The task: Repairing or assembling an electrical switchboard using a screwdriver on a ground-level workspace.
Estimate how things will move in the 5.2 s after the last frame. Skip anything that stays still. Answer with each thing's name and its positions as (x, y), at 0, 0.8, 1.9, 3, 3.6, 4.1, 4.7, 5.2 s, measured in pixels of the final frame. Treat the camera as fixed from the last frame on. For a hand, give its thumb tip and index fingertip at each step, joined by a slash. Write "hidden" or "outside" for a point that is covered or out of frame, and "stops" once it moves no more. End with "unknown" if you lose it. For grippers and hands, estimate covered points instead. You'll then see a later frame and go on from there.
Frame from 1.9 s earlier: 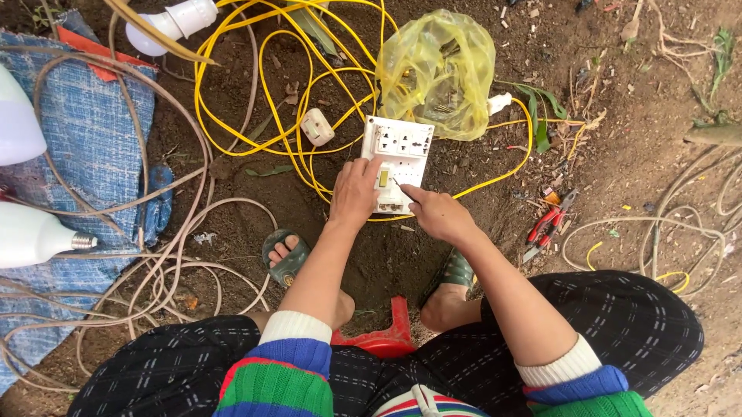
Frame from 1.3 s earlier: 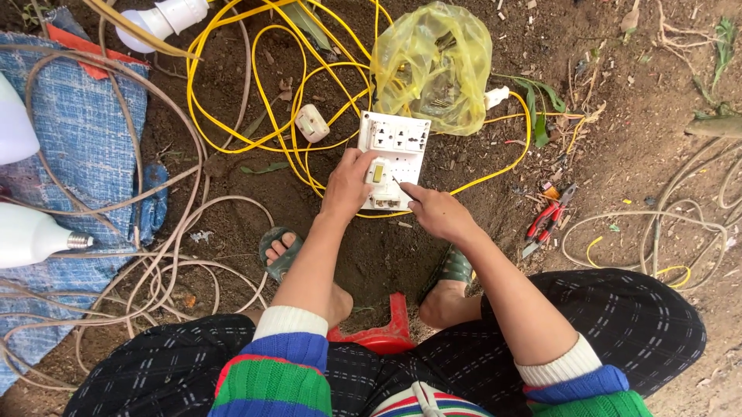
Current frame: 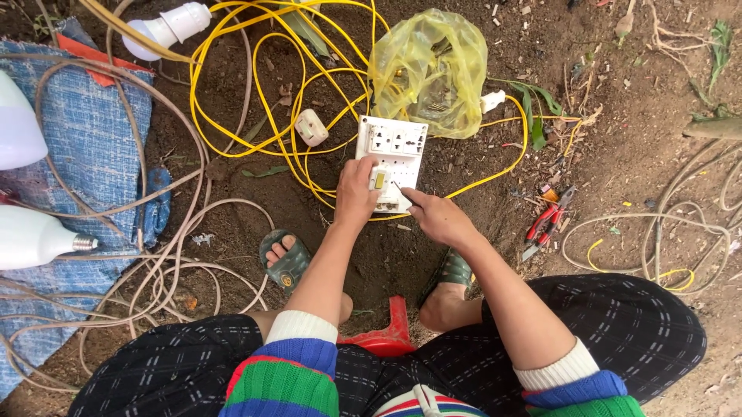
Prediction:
black-handled screwdriver: (406, 193) (405, 192) (403, 194) (398, 190) (393, 181) (394, 180) stops
right hand: (413, 208)/(404, 190) (414, 208)/(404, 190) (411, 209)/(402, 190) (401, 200)/(394, 189) (407, 192)/(399, 179) (400, 190)/(396, 178) (416, 182)/(415, 185) (418, 184)/(418, 187)

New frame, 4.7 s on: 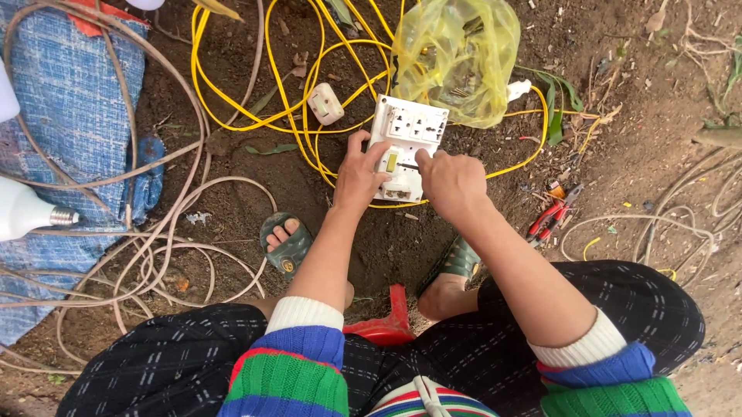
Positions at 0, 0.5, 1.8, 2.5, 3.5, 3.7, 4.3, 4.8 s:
right hand: (435, 171)/(432, 174) (436, 174)/(435, 177) (430, 190)/(434, 182) (430, 189)/(435, 182) (425, 195)/(437, 186) stops

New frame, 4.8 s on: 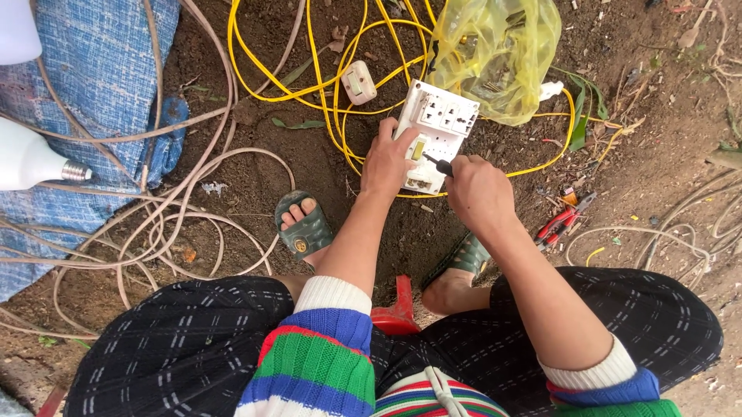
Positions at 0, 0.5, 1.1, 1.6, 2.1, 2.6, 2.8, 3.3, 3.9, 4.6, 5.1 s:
right hand: (450, 182)/(460, 181) (449, 184)/(458, 180) (455, 181)/(462, 178) (452, 184)/(462, 183) (448, 177)/(458, 180) (446, 179)/(464, 186) (455, 185)/(463, 177) (449, 179)/(464, 176) (452, 180)/(461, 166) (455, 166)/(462, 159) (459, 174)/(467, 173)

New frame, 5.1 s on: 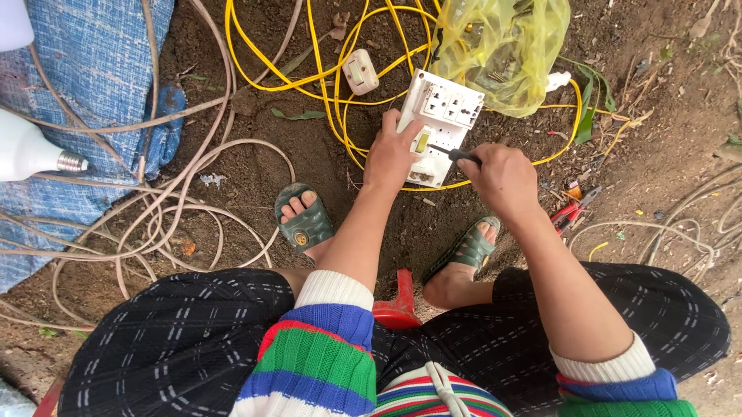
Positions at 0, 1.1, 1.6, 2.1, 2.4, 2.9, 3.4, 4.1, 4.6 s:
right hand: (462, 168)/(471, 167) (454, 169)/(466, 164) (456, 171)/(468, 155) (466, 173)/(471, 158) (464, 173)/(468, 153) (460, 174)/(467, 167) (457, 167)/(464, 163) (458, 163)/(469, 162) (452, 169)/(455, 185)

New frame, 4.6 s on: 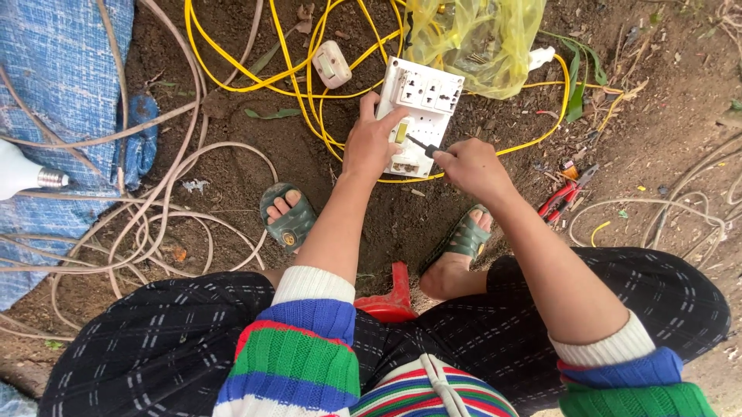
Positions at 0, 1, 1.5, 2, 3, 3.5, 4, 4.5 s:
black-handled screwdriver: (429, 151) (425, 146) (417, 142) (422, 144) (439, 152) (432, 153) (451, 136) (467, 147)
small white switch with yellow rocker: (401, 133) (403, 132) (403, 133) (403, 133) (406, 134) (405, 133) (428, 138) (442, 146)
left hand: (398, 150)/(404, 116) (399, 152)/(406, 118) (398, 150)/(405, 117) (396, 148)/(403, 117) (394, 148)/(379, 120) (388, 136)/(371, 120) (403, 131)/(400, 131) (405, 134)/(404, 127)
right hand: (435, 159)/(441, 174) (435, 158)/(438, 149) (432, 168)/(430, 149) (440, 163)/(439, 155) (443, 164)/(448, 153) (418, 167)/(431, 157) (418, 148)/(443, 137) (445, 143)/(450, 143)

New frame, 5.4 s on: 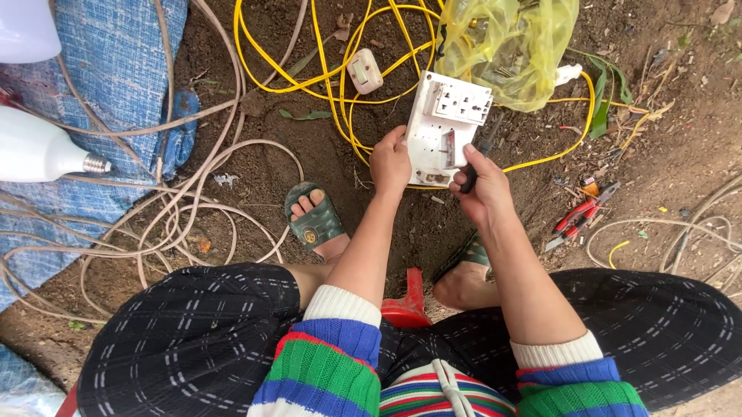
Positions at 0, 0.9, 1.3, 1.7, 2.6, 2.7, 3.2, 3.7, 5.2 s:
black-handled screwdriver: (477, 163) (530, 217) (514, 253) (487, 241) (522, 320) (534, 324) (526, 334) (535, 348) (468, 168)
small white switch with yellow rocker: (457, 148) (494, 224) (484, 239) (454, 240) (473, 285) (473, 286) (490, 312) (512, 344) (404, 109)
left hand: (400, 146)/(403, 129) (434, 187)/(431, 166) (451, 271)/(433, 236) (450, 269)/(443, 240) (468, 301)/(463, 273) (467, 303)/(464, 273) (499, 349)/(488, 307) outside/(497, 338) (396, 124)/(396, 96)
right hand: (463, 143)/(468, 156) (522, 216)/(499, 223) (503, 241)/(494, 242) (453, 247)/(471, 235) (482, 309)/(499, 291) (498, 317)/(504, 298) (487, 335)/(520, 299) (494, 345)/(530, 312) (439, 166)/(443, 157)

